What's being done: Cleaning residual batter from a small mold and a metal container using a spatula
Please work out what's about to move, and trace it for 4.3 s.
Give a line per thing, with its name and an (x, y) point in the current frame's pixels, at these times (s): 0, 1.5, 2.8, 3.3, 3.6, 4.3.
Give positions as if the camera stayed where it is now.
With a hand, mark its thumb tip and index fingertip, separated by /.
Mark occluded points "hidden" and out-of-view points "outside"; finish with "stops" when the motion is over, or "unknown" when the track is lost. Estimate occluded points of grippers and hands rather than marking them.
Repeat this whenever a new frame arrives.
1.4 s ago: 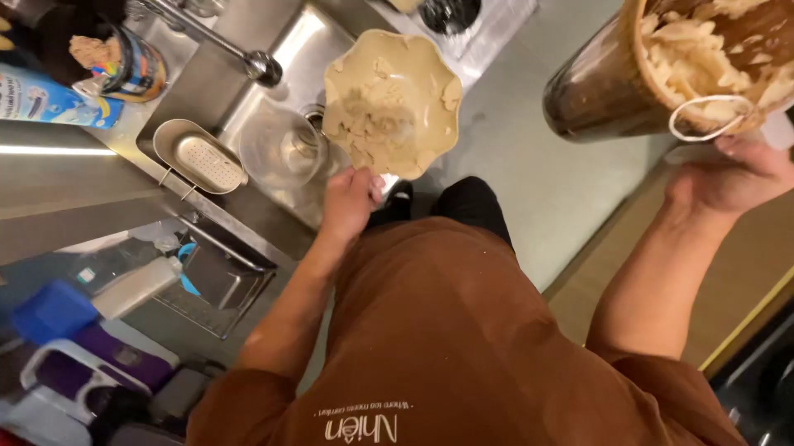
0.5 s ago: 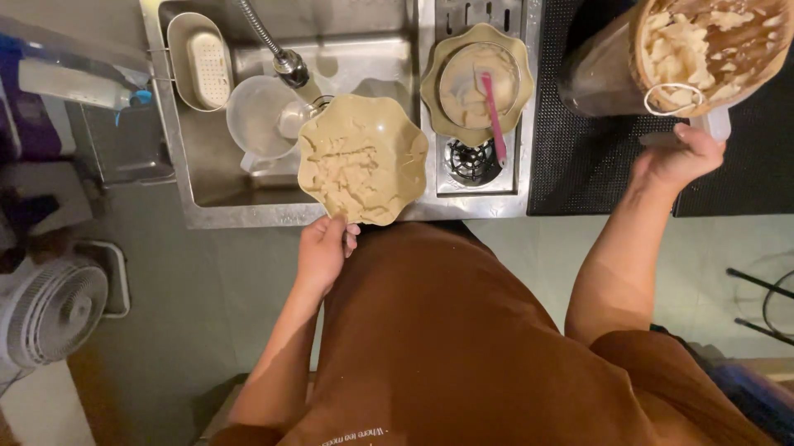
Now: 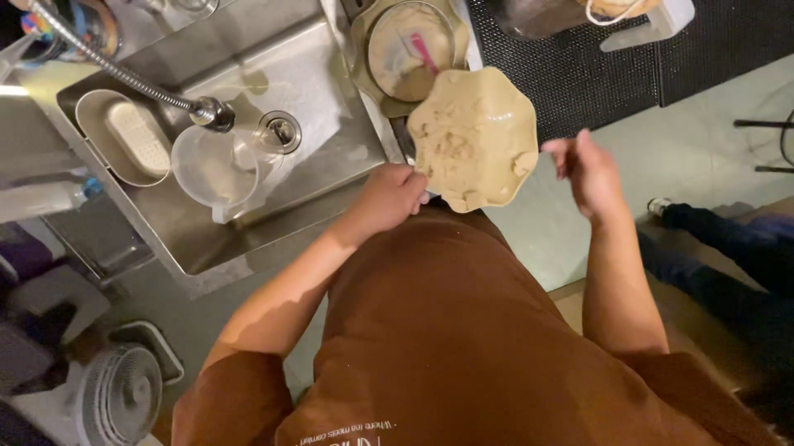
scalloped yellow bowl with paste lumps: (473, 139) (617, 71) stops
empty scalloped yellow bowl: (407, 52) (402, 72) (410, 55) (419, 73) (421, 47) (425, 62)
round metal sieve: (411, 50) (411, 50) (413, 56) (416, 71) (420, 45) (424, 71)
pink silicone spatula: (423, 52) (423, 52) (436, 78) (425, 95) (420, 87) (437, 94)
left hand: (426, 183)/(422, 208) (350, 74)/(352, 69) (437, 114)/(380, 48) (418, 140)/(427, 39) (405, 85)/(392, 31) (448, 128)/(396, 48)
right hand: (582, 131)/(548, 145) (446, 99)/(459, 93) (459, 85)/(465, 91) (449, 117)/(420, 90) (443, 111)/(416, 88) (459, 101)/(439, 97)

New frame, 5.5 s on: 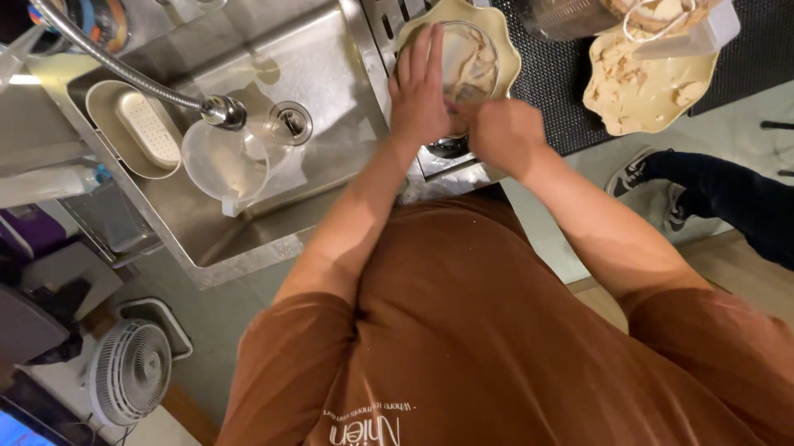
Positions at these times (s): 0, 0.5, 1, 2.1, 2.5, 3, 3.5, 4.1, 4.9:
empty scalloped yellow bowl: (459, 59) (446, 84) (453, 70) (455, 80) (458, 74) (454, 71) (453, 65) (451, 81) (456, 78)
round metal sieve: (454, 67) (442, 84) (449, 74) (452, 83) (458, 76) (454, 76) (452, 70) (450, 81) (454, 76)
pink silicone spatula: (455, 108) (446, 82) (448, 105) (458, 98) (449, 113) (462, 63) (463, 114) (441, 112) (471, 63)
left hand: (438, 104)/(438, 27) (436, 144)/(426, 37) (447, 127)/(401, 45) (416, 134)/(478, 38) (470, 135)/(460, 33) (459, 129)/(420, 42) (454, 122)/(418, 34) (434, 132)/(413, 46) (475, 138)/(428, 34)
right hand: (478, 126)/(468, 122) (474, 127)/(475, 124) (479, 115)/(450, 97) (482, 132)/(456, 100) (476, 144)/(474, 143) (476, 121)/(477, 86) (490, 127)/(493, 136) (447, 133)/(447, 119) (490, 114)/(484, 95)

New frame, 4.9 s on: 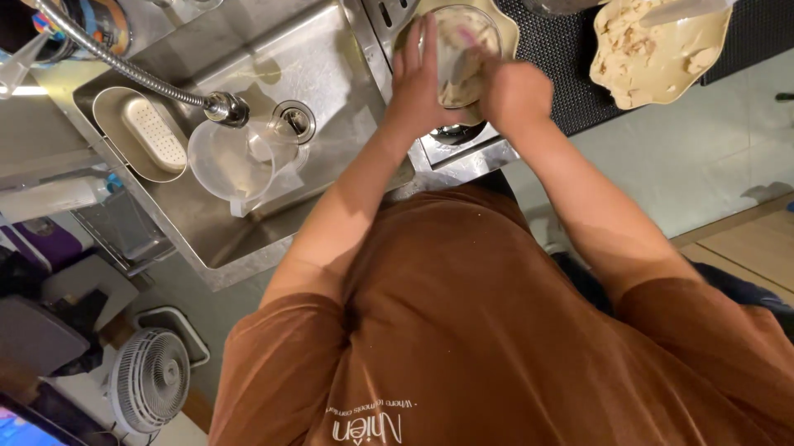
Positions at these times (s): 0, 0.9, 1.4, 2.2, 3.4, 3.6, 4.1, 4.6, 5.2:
empty scalloped yellow bowl: (458, 58) (458, 61) (453, 62) (452, 63) (452, 85) (450, 61) (440, 42) (444, 43) (455, 52)
round metal sieve: (457, 56) (457, 61) (449, 63) (450, 67) (449, 90) (447, 62) (438, 42) (444, 45) (453, 50)
pink silicone spatula: (473, 42) (480, 46) (448, 101) (464, 49) (485, 92) (442, 104) (462, 40) (429, 87) (448, 89)
left hand: (481, 120)/(428, 14) (458, 118)/(429, 19) (464, 118)/(415, 31) (442, 126)/(416, 20) (440, 148)/(454, 50) (446, 112)/(437, 23) (440, 95)/(405, 8) (431, 106)/(400, 9) (431, 110)/(409, 24)
right hand: (495, 94)/(488, 75) (500, 89)/(489, 83) (475, 116)/(477, 117) (487, 68)/(475, 65) (504, 114)/(487, 113) (460, 126)/(444, 102) (485, 75)/(493, 90) (464, 112)/(427, 88) (508, 104)/(510, 116)

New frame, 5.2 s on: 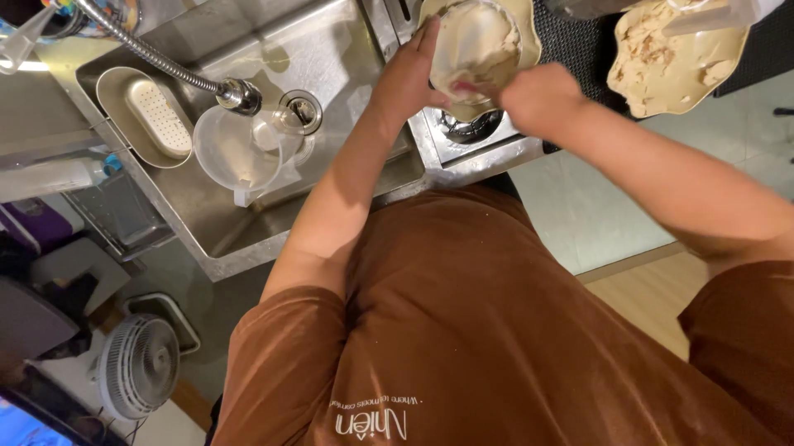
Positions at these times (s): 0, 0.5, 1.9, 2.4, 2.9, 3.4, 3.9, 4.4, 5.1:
empty scalloped yellow bowl: (478, 50) (480, 54) (481, 57) (477, 58) (477, 84) (482, 60) (476, 63) stops
round metal sieve: (475, 47) (478, 54) (480, 57) (476, 59) (475, 81) (480, 56) (474, 60) (477, 59) (478, 50)
pink silicone spatula: (469, 87) (496, 69) (474, 72) (513, 71) (467, 101) (485, 87) (505, 89) (512, 83) (530, 77)
left hand: (449, 107)/(433, 18) (477, 113)/(429, 41) (486, 120)/(451, 7) (492, 122)/(436, 24) (471, 137)/(437, 51) (475, 113)/(446, 19) (472, 115)/(473, 11) (472, 120)/(473, 7) (509, 108)/outside
right hand: (530, 105)/(530, 117) (535, 98)/(536, 106) (480, 117)/(483, 83) (531, 120)/(519, 76) (495, 144)/(498, 140) (510, 113)/(504, 114) (545, 119)/(516, 88) (543, 101)/(527, 104) (527, 108)/(513, 117)

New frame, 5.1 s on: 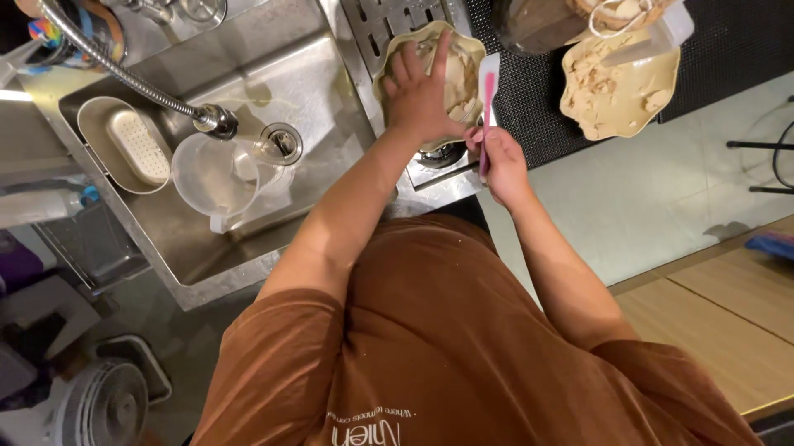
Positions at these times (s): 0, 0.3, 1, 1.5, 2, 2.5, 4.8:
round metal sieve: (440, 82) (434, 63) (340, 109) (338, 108) (328, 114) (321, 108) (363, 111)
pink silicone spatula: (488, 105) (501, 107) (436, 100) (377, 150) (400, 134) (394, 151) hidden
left hand: (472, 134)/(446, 32) (453, 112)/(414, 2) (297, 115)/(342, 109) (285, 101)/(315, 115) (265, 104)/(319, 98) (266, 101)/(309, 95) (340, 115)/(360, 90)
right hand: (487, 132)/(475, 141) (500, 135)/(482, 143) (442, 140)/(422, 140) (390, 180)/(378, 187) (414, 168)/(405, 179) (411, 185)/(401, 196) unknown

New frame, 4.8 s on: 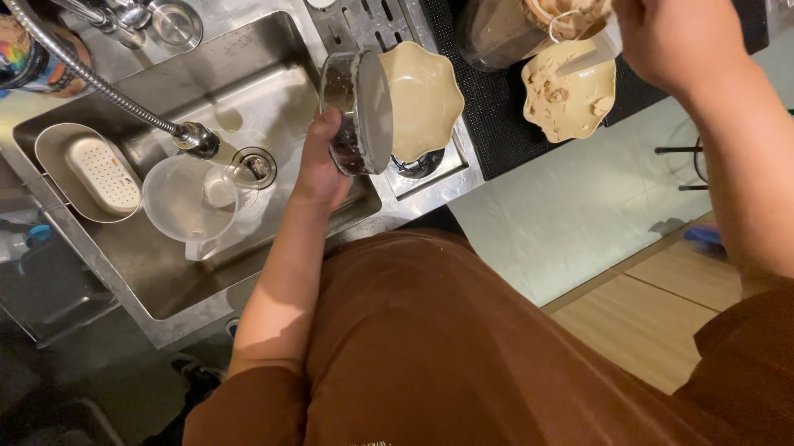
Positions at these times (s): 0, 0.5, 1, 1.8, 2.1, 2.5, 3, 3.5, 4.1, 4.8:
round metal sieve: (357, 111) (357, 113) (362, 114) (407, 96) (404, 93) (401, 96) (408, 104) (408, 101) (410, 101) (416, 104)
pink silicone spatula: hidden (574, 25) (558, 17) (518, 113) (490, 120) (442, 109) (425, 95) (396, 113) (432, 111) (402, 116)
left hand: (336, 115)/(352, 92) (338, 113)/(356, 94) (345, 113)/(355, 106) (437, 129)/(394, 54) (442, 127)/(399, 56) (415, 147)/(371, 79) (411, 144)/(364, 88) (403, 145)/(356, 74) (397, 147)/(363, 77) (420, 152)/(376, 104)

